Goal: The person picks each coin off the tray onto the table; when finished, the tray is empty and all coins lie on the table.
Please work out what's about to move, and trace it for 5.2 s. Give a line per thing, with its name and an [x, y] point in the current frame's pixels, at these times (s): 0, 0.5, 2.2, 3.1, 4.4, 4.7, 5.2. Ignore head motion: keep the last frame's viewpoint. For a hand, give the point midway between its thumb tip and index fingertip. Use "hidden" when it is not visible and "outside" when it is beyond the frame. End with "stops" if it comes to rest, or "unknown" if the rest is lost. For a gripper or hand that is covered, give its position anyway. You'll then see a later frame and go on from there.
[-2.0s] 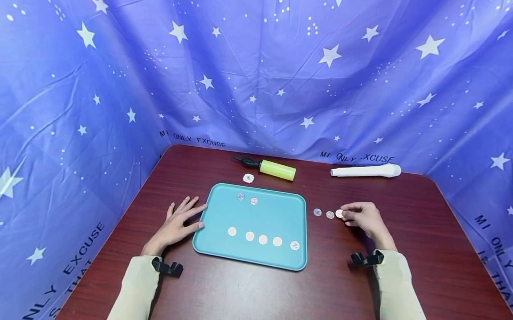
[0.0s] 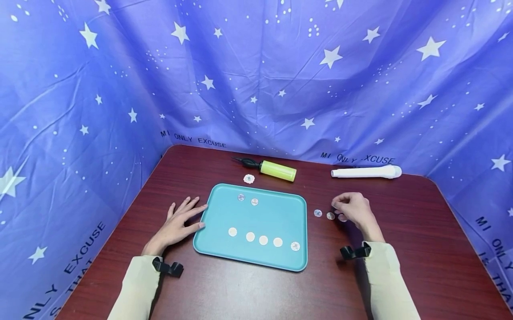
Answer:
silver coin: [255, 202] [255, 202] [255, 202] [255, 203] [257, 204] [259, 204] [266, 205]
right hand: [337, 204] [305, 193] [255, 199] [256, 199] [259, 203] [262, 202] [269, 202]

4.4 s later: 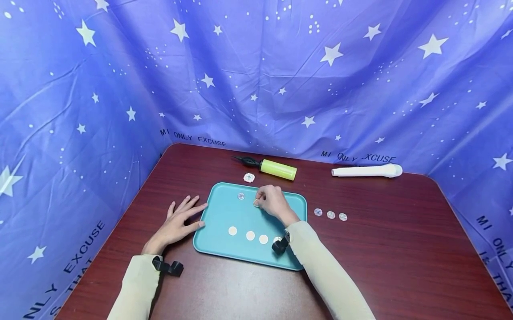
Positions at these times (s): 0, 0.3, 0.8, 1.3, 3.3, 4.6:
silver coin: [257, 203] [259, 203] [266, 204] [279, 203] [344, 208] [354, 219]
right hand: [259, 202] [262, 201] [269, 201] [282, 200] [351, 207] [364, 218]

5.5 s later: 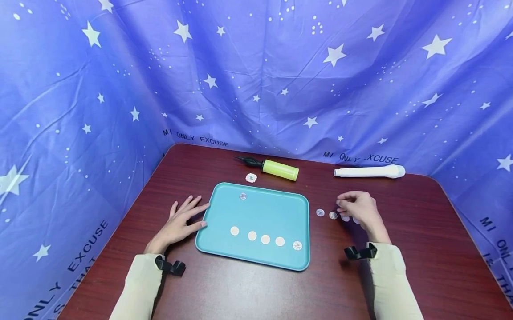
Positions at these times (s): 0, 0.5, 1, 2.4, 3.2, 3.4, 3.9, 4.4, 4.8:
right hand: [343, 201] [313, 194] [287, 198] [253, 197] [245, 194] stops

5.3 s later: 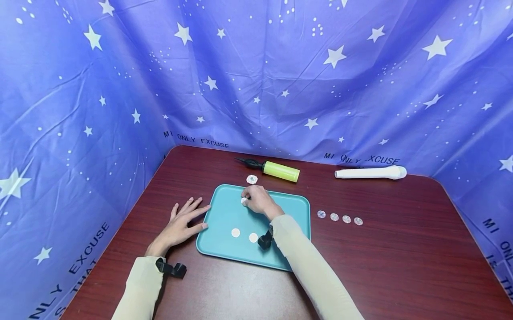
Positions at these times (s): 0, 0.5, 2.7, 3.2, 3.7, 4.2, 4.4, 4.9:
silver coin: [244, 202] [244, 201] [288, 203] [310, 204] [339, 207] [363, 215] [369, 218] [372, 222]
right hand: [244, 200] [245, 201] [293, 201] [317, 202] [346, 206] [371, 213] [377, 216] [379, 222]

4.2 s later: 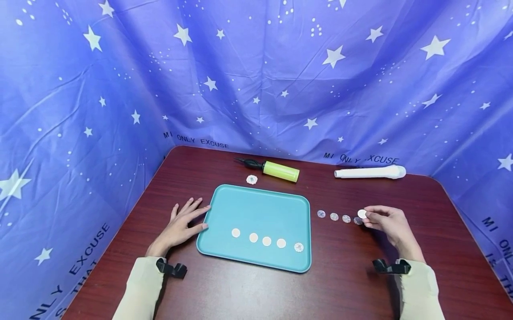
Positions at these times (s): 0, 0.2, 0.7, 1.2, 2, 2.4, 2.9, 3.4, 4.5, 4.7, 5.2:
silver coin: [362, 214] [369, 217] [371, 222] [372, 223] hidden hidden [371, 223] stops
right hand: [371, 212] [377, 216] [379, 221] [381, 224] [368, 213] [341, 218] [316, 235] [305, 243] [301, 249] stops

